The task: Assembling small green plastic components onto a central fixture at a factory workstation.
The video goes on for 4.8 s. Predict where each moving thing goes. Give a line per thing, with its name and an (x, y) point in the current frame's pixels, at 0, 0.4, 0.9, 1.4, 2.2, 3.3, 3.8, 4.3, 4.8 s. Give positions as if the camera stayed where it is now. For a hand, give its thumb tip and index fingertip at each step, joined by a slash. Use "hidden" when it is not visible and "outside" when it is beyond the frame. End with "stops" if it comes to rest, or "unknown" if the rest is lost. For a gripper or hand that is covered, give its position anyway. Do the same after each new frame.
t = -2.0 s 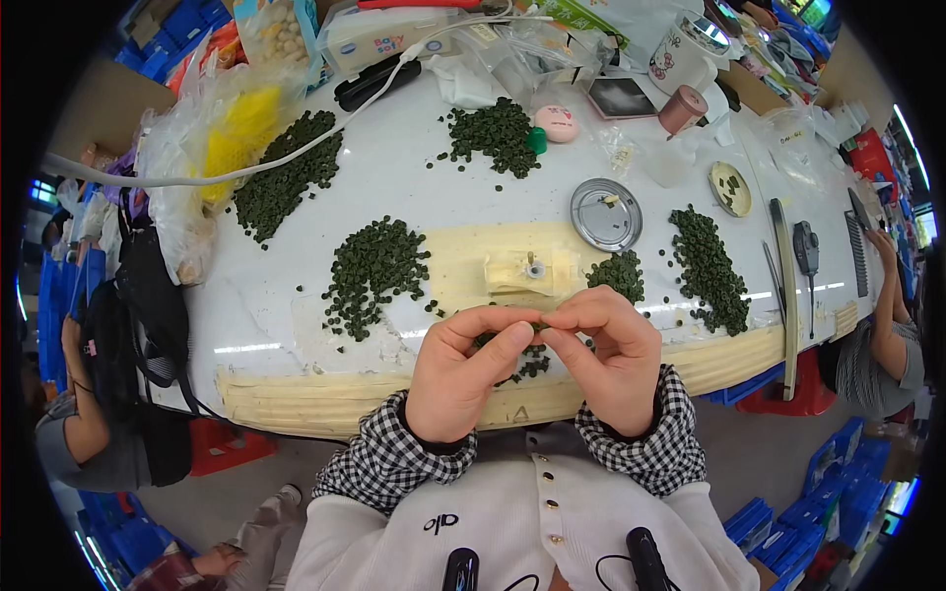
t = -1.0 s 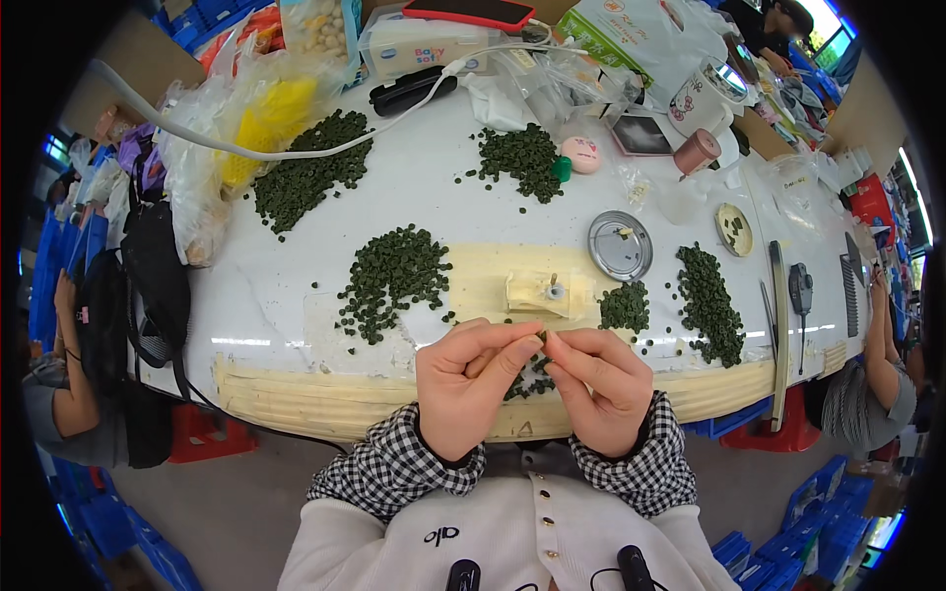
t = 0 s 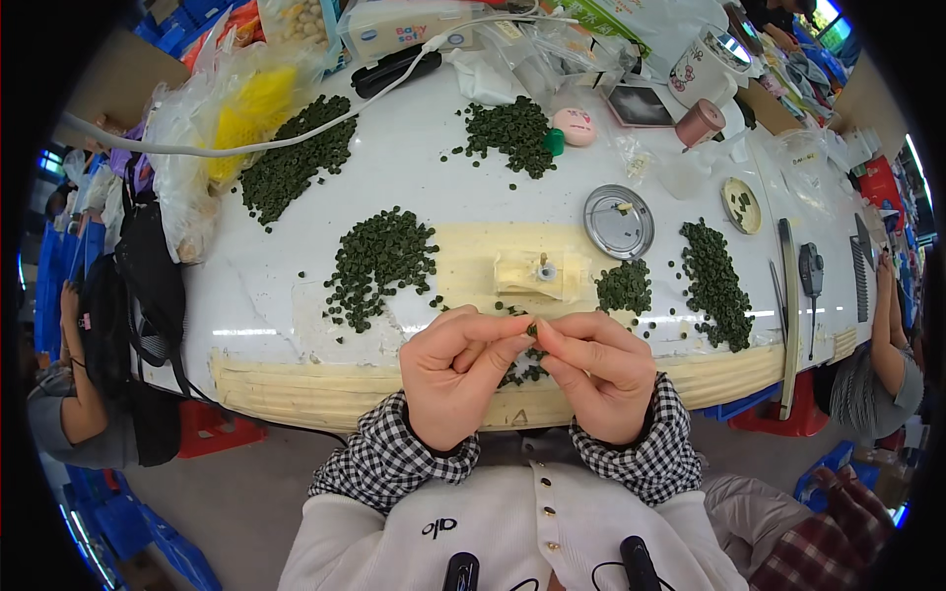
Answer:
small wooden-handled needle applicator: (542, 260) (542, 260) (542, 260) (542, 260) (542, 260) (547, 315) (562, 295) (552, 256) (552, 256)
right hand: (544, 363)/(537, 329) (549, 358)/(541, 324) (547, 361)/(538, 326) (538, 364)/(531, 330) (580, 302)/(581, 269) (551, 314)/(554, 299) (567, 288)/(575, 276) (564, 266)/(573, 247) (541, 369)/(527, 325)

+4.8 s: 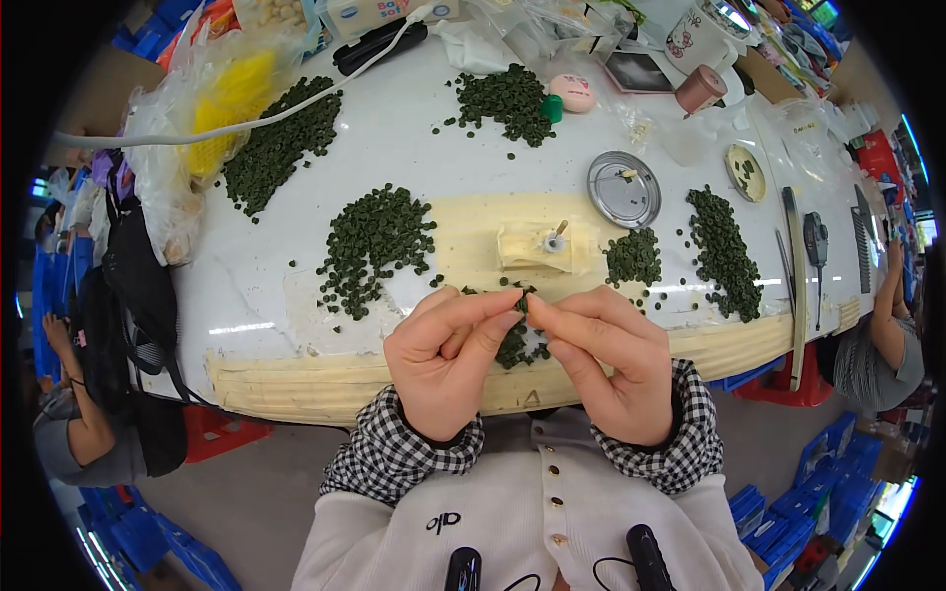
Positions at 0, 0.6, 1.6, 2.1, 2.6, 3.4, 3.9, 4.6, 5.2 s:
small dark green plastic piece: (522, 304) (523, 302) (619, 268) hidden hidden hidden hidden hidden hidden
small dark green plastic piece: hidden hidden hidden hidden (596, 317) (589, 321) (578, 336) (561, 344) (540, 339)
left hand: (508, 320)/(508, 288) (510, 316)/(512, 288) (498, 326)/(499, 299) (424, 310)/(441, 293) (430, 301)/(461, 282) (476, 318)/(510, 288) (497, 327)/(525, 300) (501, 328)/(525, 309) (517, 338)/(535, 329)
right hand: (553, 348)/(537, 302) (555, 344)/(537, 302) (638, 298)/(630, 268) (598, 327)/(608, 321) (604, 328)/(612, 315) (594, 335)/(584, 309) (585, 346)/(575, 325) (569, 355)/(565, 335) (559, 344)/(560, 329)

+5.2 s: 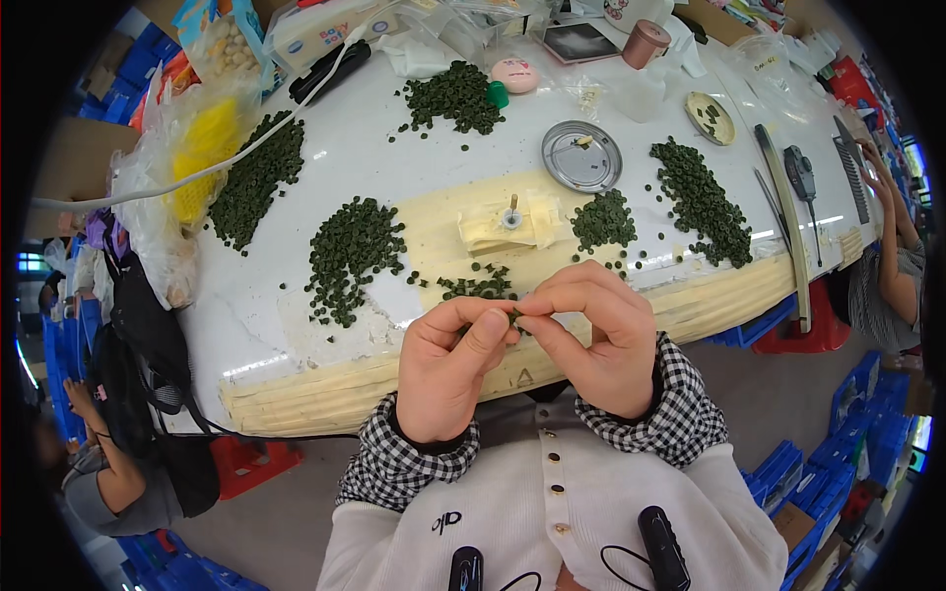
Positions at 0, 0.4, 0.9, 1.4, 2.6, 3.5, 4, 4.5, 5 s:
small dark green plastic piece: (514, 315) (513, 308) (510, 304) (503, 305) (508, 309) (509, 311) (508, 315) (504, 309) (494, 282)
left hand: (491, 317)/(510, 306) (487, 307)/(512, 304) (488, 307)/(508, 300) (487, 309)/(497, 298) (502, 323)/(499, 296) (500, 326)/(497, 296) (501, 330)/(498, 301) (499, 326)/(493, 295) (488, 301)/(478, 269)
right hand: (534, 317)/(529, 300) (533, 313)/(528, 296) (528, 311)/(530, 295) (523, 325)/(512, 302) (533, 335)/(514, 305) (533, 337)/(512, 305) (536, 339)/(509, 311) (528, 334)/(508, 305) (553, 261)/(550, 214)

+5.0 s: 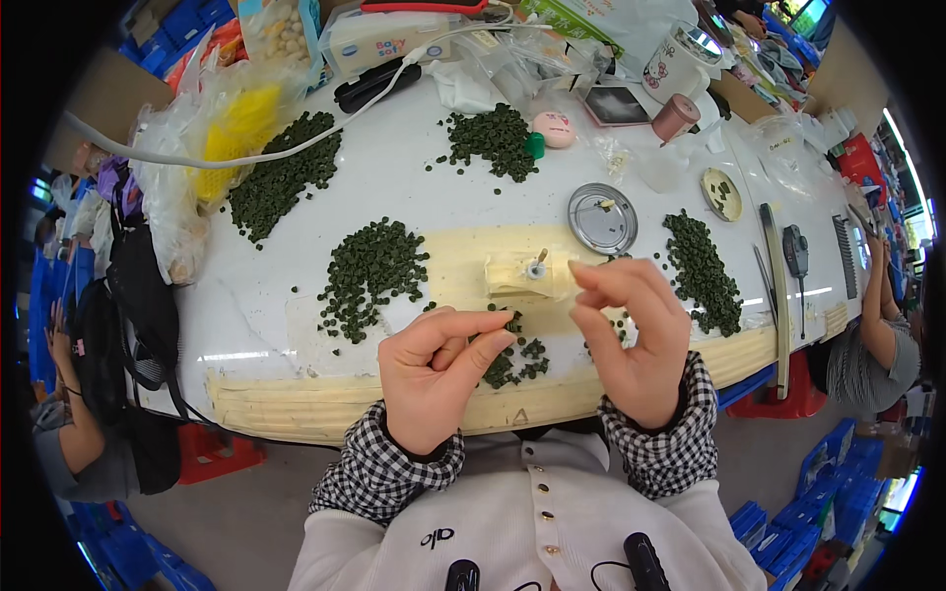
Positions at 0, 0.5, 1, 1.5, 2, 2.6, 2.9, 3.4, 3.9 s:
small wooden-handled needle applicator: (541, 257) (542, 257) (553, 299) (550, 301) (538, 257) stops
small dark green plastic piece: (513, 325) (504, 317) (512, 322) (512, 323) (503, 321) (502, 327) (509, 335) (604, 277) hidden
left hand: (503, 342)/(500, 311) (494, 334)/(491, 306) (501, 337)/(500, 311) (498, 340)/(498, 311) (495, 337)/(491, 310) (494, 343)/(493, 316) (500, 350)/(502, 324) (497, 354)/(497, 326) (421, 325)/(429, 305)
right hand: (571, 315)/(578, 273) (558, 266)/(564, 250) (542, 307)/(546, 290) (541, 303)/(552, 288) (547, 268)/(553, 245) (533, 366)/(513, 322) (540, 371)/(518, 331) (613, 320)/(614, 266) (661, 172)/(681, 168)

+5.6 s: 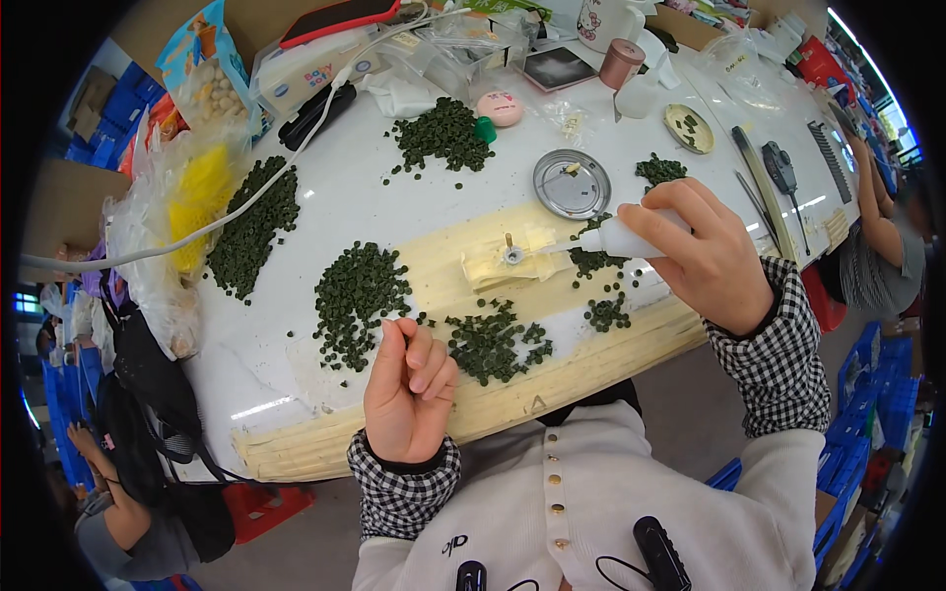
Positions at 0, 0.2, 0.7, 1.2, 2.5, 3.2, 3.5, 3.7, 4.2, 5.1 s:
translucent white glue bottle: (628, 236) (629, 237) (651, 213) (634, 128) (621, 132) stops
small dark green plastic piece: hidden hidden hidden hidden (574, 316) (539, 325) (523, 335) (520, 336) (507, 340) (492, 329)
left hand: (378, 323)/(409, 326) (380, 324)/(409, 325) (393, 331)/(412, 312) (399, 336)/(411, 307) (477, 341)/(488, 322) (503, 348)/(512, 336) (508, 349)/(511, 338) (506, 348)/(508, 335) (501, 352)/(496, 334) (490, 345)/(476, 317)
right hand: (661, 249)/(638, 215) (661, 249)/(638, 215) (654, 229)/(650, 198) (630, 133)/(644, 113) (588, 310)/(585, 305) (548, 325)/(526, 319) (532, 344)/(517, 325) (528, 347)/(515, 327) (518, 361)/(505, 327) (523, 363)/(500, 324)

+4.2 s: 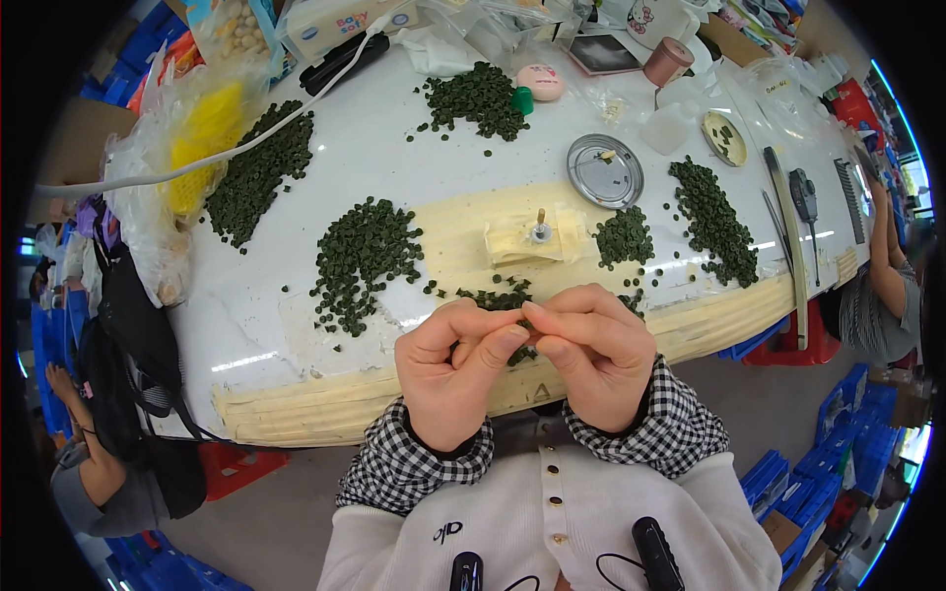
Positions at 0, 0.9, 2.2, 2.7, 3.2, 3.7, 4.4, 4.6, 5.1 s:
small wooden-handled needle applicator: (541, 217) (541, 217) (541, 217) (536, 213) (561, 287) (548, 293) (543, 217) stops
small dark green plastic piece: (525, 322) (510, 309) (525, 309) (521, 309) (525, 308) (526, 309) (511, 303) (507, 302) (519, 309)
left hand: (516, 334)/(513, 314) (504, 325)/(494, 293) (514, 326)/(506, 301) (513, 325)/(506, 299) (517, 324)/(509, 299) (517, 325)/(509, 300) (505, 319)/(498, 294) (504, 320)/(495, 294) (511, 325)/(507, 301)
right hand: (533, 346)/(526, 308) (538, 348)/(521, 304) (556, 332)/(546, 283) (557, 218)/(556, 198) (566, 274)/(564, 259) (556, 282)/(550, 269) (555, 223)/(562, 207) (566, 283)/(559, 254) (556, 338)/(528, 300)

